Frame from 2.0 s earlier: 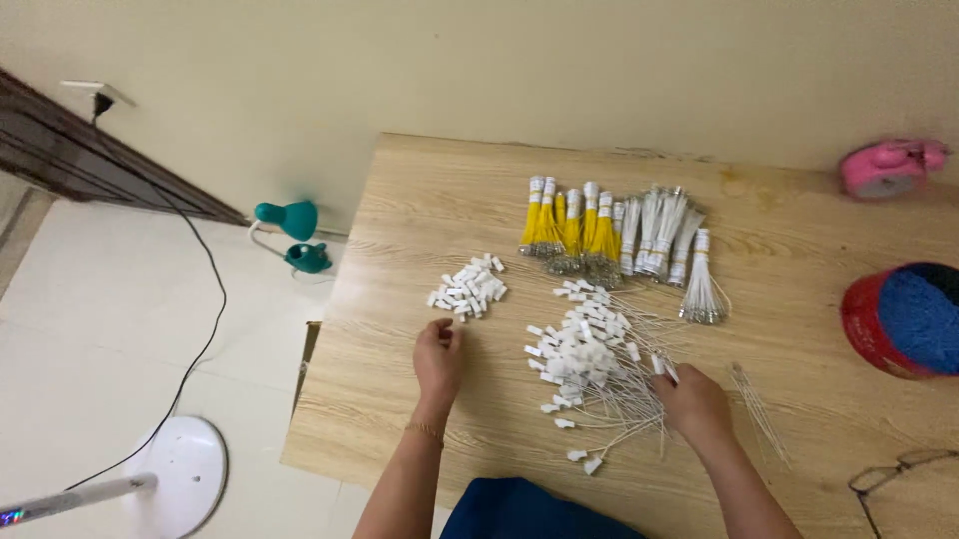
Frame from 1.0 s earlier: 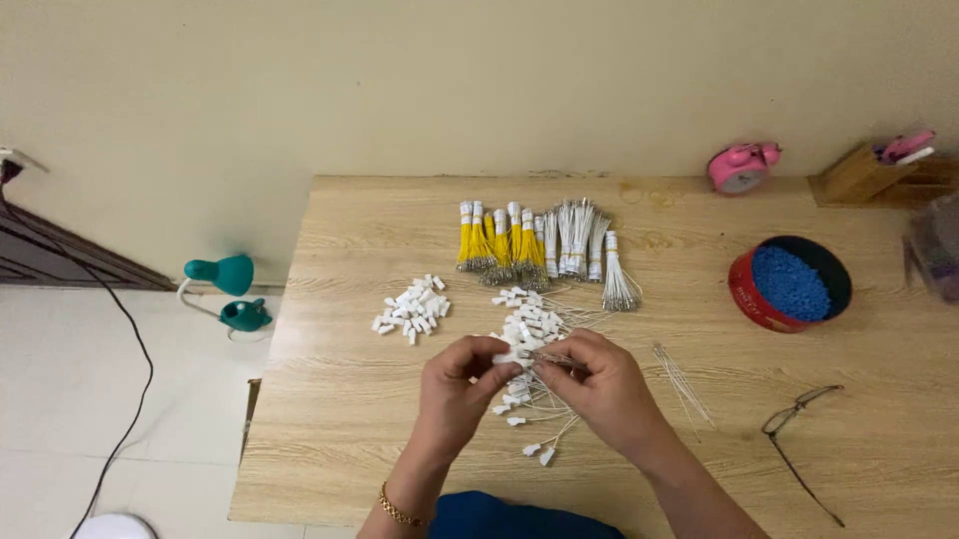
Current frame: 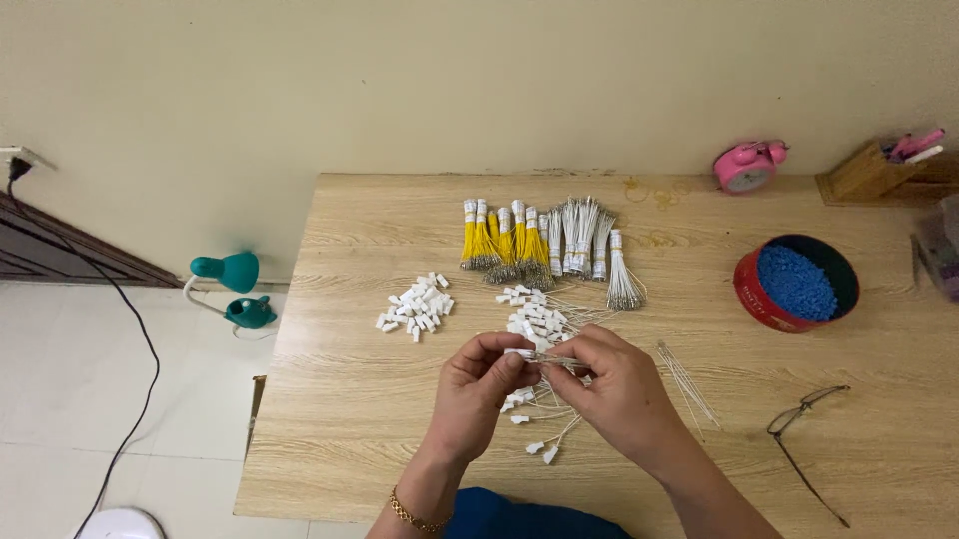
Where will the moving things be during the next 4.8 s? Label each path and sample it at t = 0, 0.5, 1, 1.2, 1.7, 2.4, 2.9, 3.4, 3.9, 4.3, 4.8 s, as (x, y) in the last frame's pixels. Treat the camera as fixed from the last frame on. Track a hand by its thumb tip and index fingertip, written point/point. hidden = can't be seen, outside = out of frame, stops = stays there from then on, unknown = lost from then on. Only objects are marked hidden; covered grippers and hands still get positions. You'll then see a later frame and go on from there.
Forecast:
bunch of thin white wires: (559, 359) (548, 355) (545, 369) (561, 367) (572, 334) (569, 341) (561, 341) (556, 345) (550, 346) (546, 354) (560, 345)
small white plastic connector: hidden hidden hidden hidden (424, 340) (520, 340) (525, 335) (521, 341) (519, 336) (523, 355) hidden
left hand: (513, 356)/(520, 344) (515, 358)/(520, 349) (486, 357)/(487, 349) (425, 341)/(410, 338) (429, 345)/(425, 333) (509, 335)/(515, 315) (503, 331)/(513, 330) (504, 333)/(512, 341) (512, 341)/(515, 344) (514, 351)/(515, 348) (434, 334)/(412, 324)
right hand: (547, 371)/(554, 361) (541, 369)/(546, 359) (539, 378)/(543, 377) (555, 376)/(558, 380) (565, 343)/(559, 326) (552, 349)/(545, 343) (545, 351)/(552, 342) (548, 354)/(553, 341) (544, 357)/(550, 350) (541, 364)/(547, 369) (556, 353)/(558, 346)

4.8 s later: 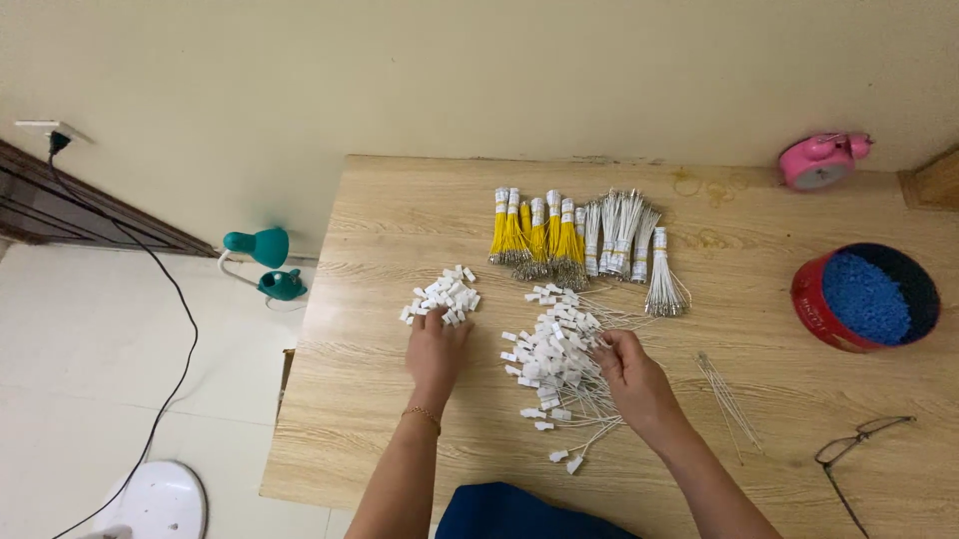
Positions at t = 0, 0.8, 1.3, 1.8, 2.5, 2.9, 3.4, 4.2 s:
bunch of thin white wires: (602, 343) (605, 342) (605, 348) (598, 351) (589, 352) (592, 366) (611, 338) (601, 345)
small white plastic connector: hidden (530, 328) (556, 336) (560, 340) (557, 343) hidden hidden hidden
small white plastic connector: hidden (460, 334) (460, 334) (460, 334) (460, 334) (460, 334) (458, 331) (578, 355)
left hand: (467, 322)/(445, 310) (534, 337)/(535, 321) (540, 334)/(539, 314) (543, 339)/(549, 322) (553, 347)/(555, 337) (512, 341)/(498, 332) (462, 337)/(452, 325) (564, 341)/(572, 338)
right hand: (597, 352)/(599, 344) (581, 352)/(579, 346) (585, 356)/(583, 350) (585, 362)/(586, 349) (580, 364)/(583, 353) (589, 376)/(586, 374) (605, 346)/(602, 349) (587, 353)/(587, 348)

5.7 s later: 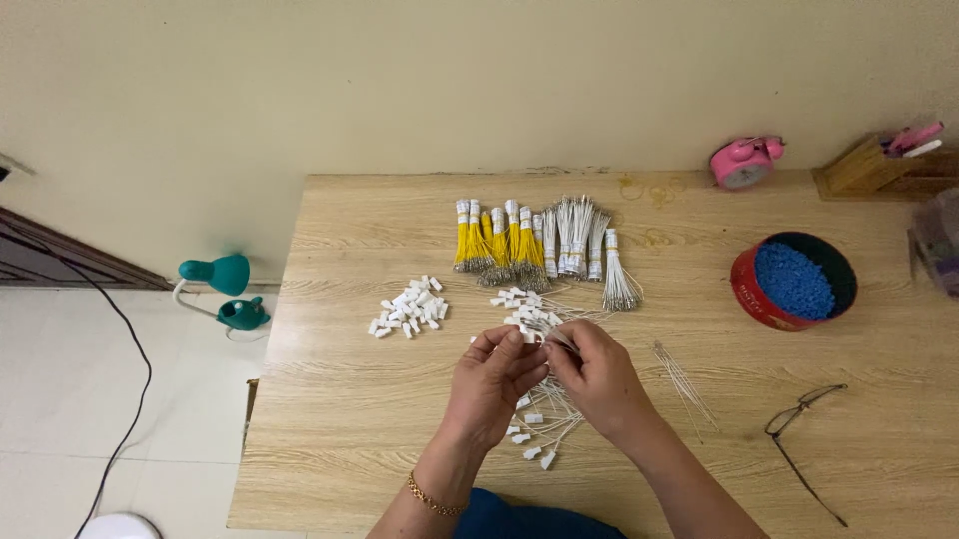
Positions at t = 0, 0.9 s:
left hand: (510, 336)/(516, 333) (416, 344)/(401, 333)

